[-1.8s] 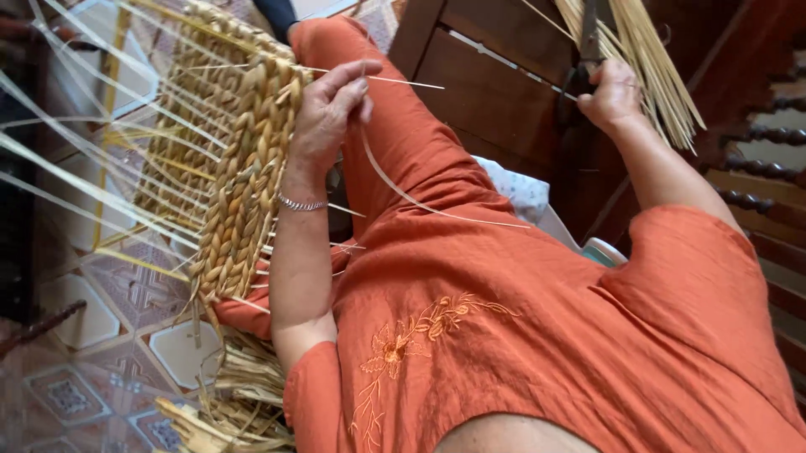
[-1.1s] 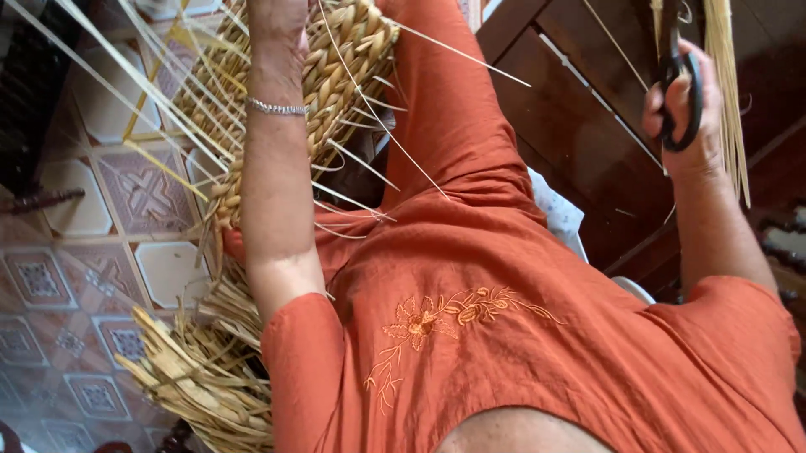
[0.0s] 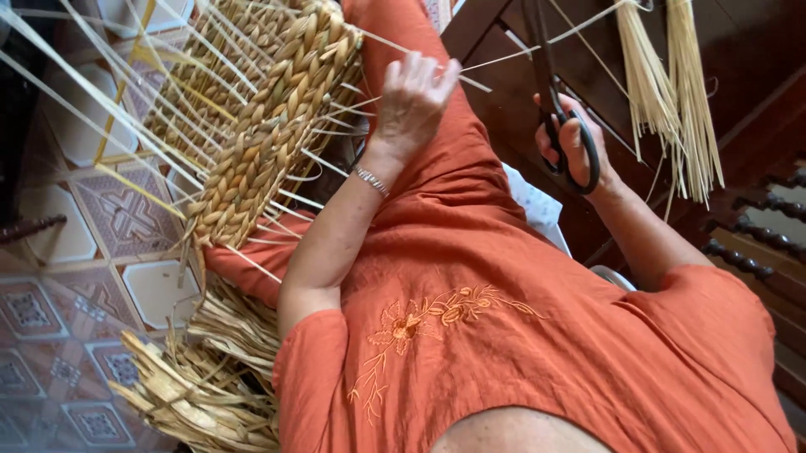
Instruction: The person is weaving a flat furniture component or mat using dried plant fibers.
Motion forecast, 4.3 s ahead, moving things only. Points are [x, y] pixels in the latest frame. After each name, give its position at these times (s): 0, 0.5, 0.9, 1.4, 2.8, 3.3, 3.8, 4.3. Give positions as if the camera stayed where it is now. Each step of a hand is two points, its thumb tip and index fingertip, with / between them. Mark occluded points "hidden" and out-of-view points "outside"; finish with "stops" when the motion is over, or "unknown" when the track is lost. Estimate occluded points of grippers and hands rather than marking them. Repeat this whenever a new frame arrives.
woven fiber basket on wire frame: [246, 113] [246, 113] [246, 113] [222, 190] [197, 194] [193, 217] [204, 202] [199, 197]
black scissors: [552, 107] [532, 112] [601, 95] [607, 126] hidden hidden hidden hidden
thin pale bamboo strip: [479, 65] [462, 78] [362, 126] [208, 201] [226, 304] [223, 295] [211, 320] [196, 251]
dried fiber strand: hidden hidden hidden hidden [195, 312] [202, 309] [176, 295] [164, 285]
left hand: [442, 79]/[451, 61] [425, 89]/[427, 82] [401, 82]/[410, 55] [163, 154]/[170, 152] [232, 301]/[227, 291] [222, 291]/[206, 289] [215, 318]/[206, 315] [216, 250]/[208, 242]
right hand: [572, 125]/[539, 99] [539, 121]/[522, 117] [594, 94]/[613, 72] [612, 127]/[636, 101] [185, 265]/[176, 267] [176, 257]/[169, 258] [193, 261]/[191, 262] [156, 253]/[154, 258]

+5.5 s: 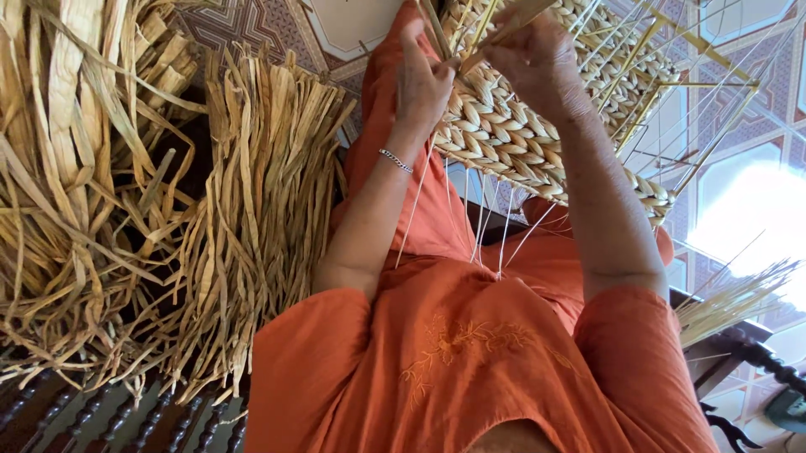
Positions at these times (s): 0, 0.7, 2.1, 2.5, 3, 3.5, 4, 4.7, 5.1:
woven fiber basket on wire frame: [560, 107] [570, 104] [571, 100] [574, 104] [574, 110] [573, 106] [586, 108] [579, 113] [573, 110]
dried fiber strand: [510, 25] [530, 30] [488, 61] [487, 74] [486, 88] [493, 76] [487, 84] [505, 75] [482, 57]
dried fiber strand: [435, 28] hidden [457, 30] [471, 32] [466, 35] [466, 27] [487, 30] [449, 37] [443, 27]
left hand: [455, 58]/[431, 33] [473, 74]/[469, 56] [451, 77]/[460, 49] [438, 65]/[436, 41] [398, 59]/[394, 34] [470, 62]/[454, 38] [477, 71]/[484, 54] [458, 61]/[469, 65] [450, 57]/[452, 75]
right hand: [493, 49]/[501, 27] [487, 86]/[488, 51] [508, 55]/[517, 59] [500, 90]/[520, 99] [503, 101]/[507, 106] [494, 75]/[511, 82] [493, 84]/[503, 96] [490, 76]/[523, 75] [471, 60]/[507, 58]

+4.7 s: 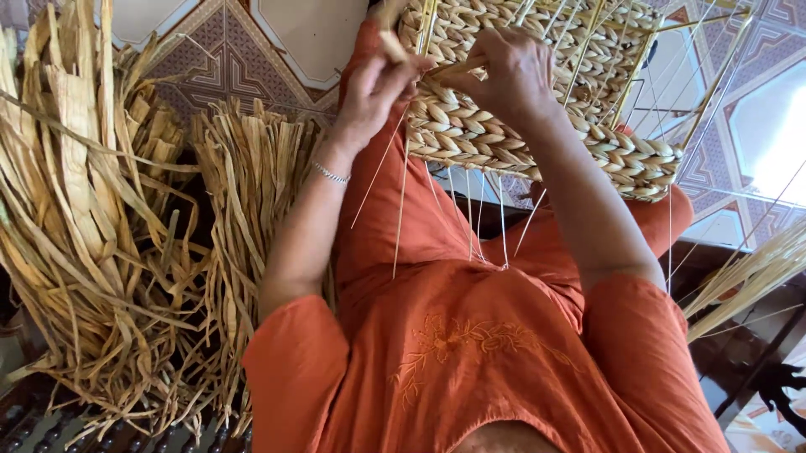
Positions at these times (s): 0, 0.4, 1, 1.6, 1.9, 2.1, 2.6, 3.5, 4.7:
dried fiber strand: [456, 68] [438, 53] [442, 29] [438, 15] [496, 20] hidden hidden [472, 91] [510, 176]
dried fiber strand: [393, 44] [384, 36] [438, 90] [445, 93] [350, 26] [461, 106] [471, 90] [602, 177] [472, 80]
left hand: [405, 65]/[419, 65] [396, 64]/[404, 79] [430, 73]/[433, 60] [436, 64]/[429, 39] [446, 75]/[459, 66] [456, 71]/[455, 71] [451, 65]/[448, 52] [454, 88]/[482, 79] [456, 96]/[461, 94]
right hand: [444, 72]/[477, 63] [430, 58]/[465, 47] [440, 102]/[450, 110] [457, 91]/[461, 75] [465, 84]/[453, 74] [481, 64]/[483, 55] [480, 90]/[510, 95] [491, 88]/[497, 95] [486, 75]/[507, 87]

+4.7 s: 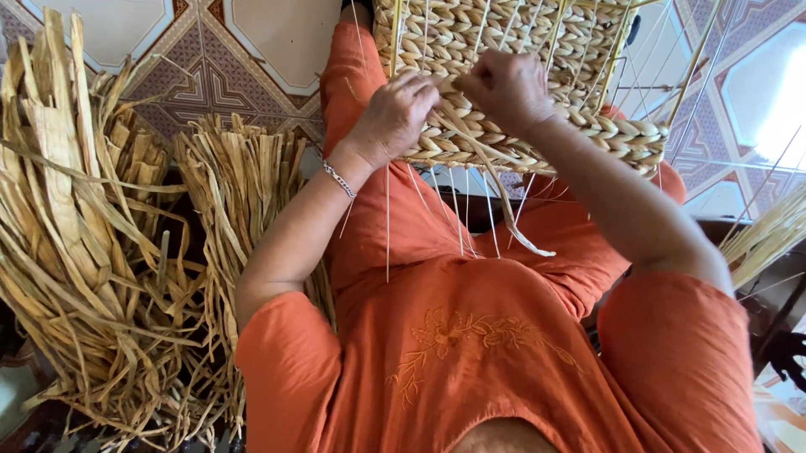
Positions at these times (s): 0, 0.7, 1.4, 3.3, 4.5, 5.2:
woven fiber basket on wire frame: [516, 76] [507, 91] [472, 72] [496, 80] [519, 86] [524, 85]
dried fiber strand: [491, 170] [493, 179] [475, 153] [475, 153] [517, 205] [473, 62]
long dried fiber strand: hidden hidden hidden hidden [599, 138] [546, 128]
left hand: [430, 98]/[434, 95] [441, 66]/[443, 55] [300, 113]/[285, 104] [326, 127]/[307, 102] [436, 60]/[448, 22] [467, 91]/[453, 82]
right hand: [459, 74]/[482, 82] [456, 87]/[460, 81] [467, 80]/[480, 87] [739, 3]/[728, 1] [450, 137]/[476, 120] [508, 34]/[515, 17]

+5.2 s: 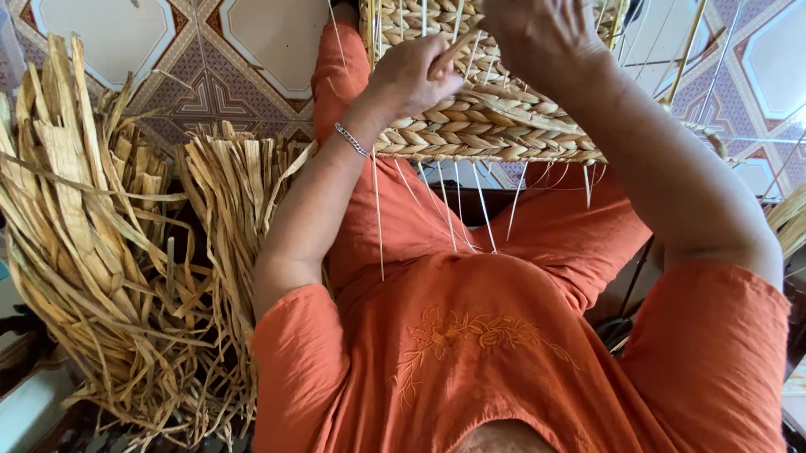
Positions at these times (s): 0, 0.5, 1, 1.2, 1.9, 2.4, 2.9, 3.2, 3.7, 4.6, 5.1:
woven fiber basket on wire frame: [510, 69] [510, 72] [506, 68] [505, 67] [509, 68] [505, 69] [511, 68] [504, 68] [510, 69] [491, 70] [463, 77]
dried fiber strand: [456, 50] [465, 52] [487, 74] [555, 112] [476, 76] [531, 139] [557, 146] [609, 131] [494, 65] [500, 90] [517, 106]
long dried fiber strand: [542, 111] [534, 132] [518, 102] [530, 134] [503, 98] [483, 71] [709, 62] [504, 85] [511, 98] [626, 108] [531, 90]
left hand: [454, 80]/[439, 72] [469, 88]/[448, 75] [447, 78]/[439, 72] [438, 53]/[434, 52] [449, 72]/[468, 68] [472, 70]/[470, 59] [469, 57]/[462, 47] [453, 41]/[478, 29] [479, 101]/[486, 79] [459, 48]/[469, 36] [333, 122]/[328, 110]
right hand: [488, 17]/outside [502, 44]/[512, 32] [473, 70]/[503, 61] [481, 76]/[497, 77] [493, 63]/[507, 66] [494, 66]/[510, 72] [494, 72]/[523, 80] [537, 58]/[524, 75] [519, 33]/[538, 39] [508, 89]/[533, 88] [577, 104]/[585, 104]

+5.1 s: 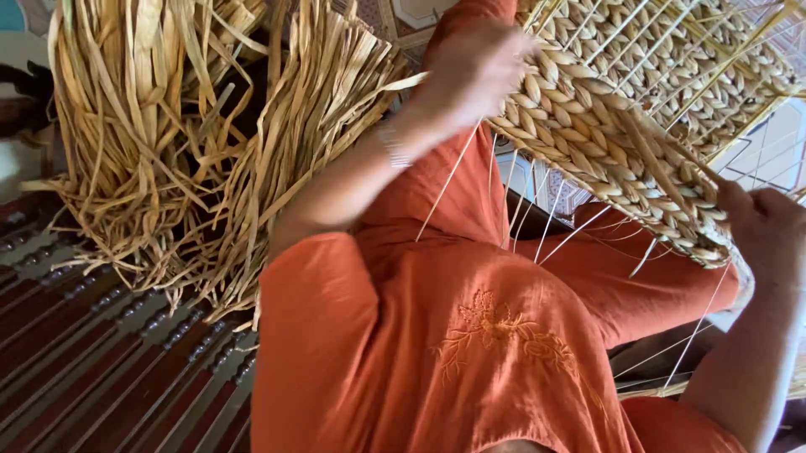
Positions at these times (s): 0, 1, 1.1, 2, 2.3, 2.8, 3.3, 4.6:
woven fiber basket on wire frame: [642, 107] [706, 134] [702, 128] [700, 118] [712, 127] [733, 135] [707, 134] [724, 130]
long dried fiber strand: [693, 161] [766, 171] [766, 171] outside [723, 135] [746, 128] [734, 114] [719, 145]
long dried fiber strand: hidden hidden hidden outside outside outside hidden [778, 292]
left hand: [523, 70]/[531, 54] [675, 96]/[685, 77] [681, 102]/[694, 82] [678, 88]/[675, 86] [685, 72]/[719, 64] [672, 123]/[695, 122] [672, 133]/[697, 127] [705, 138]/[717, 126]

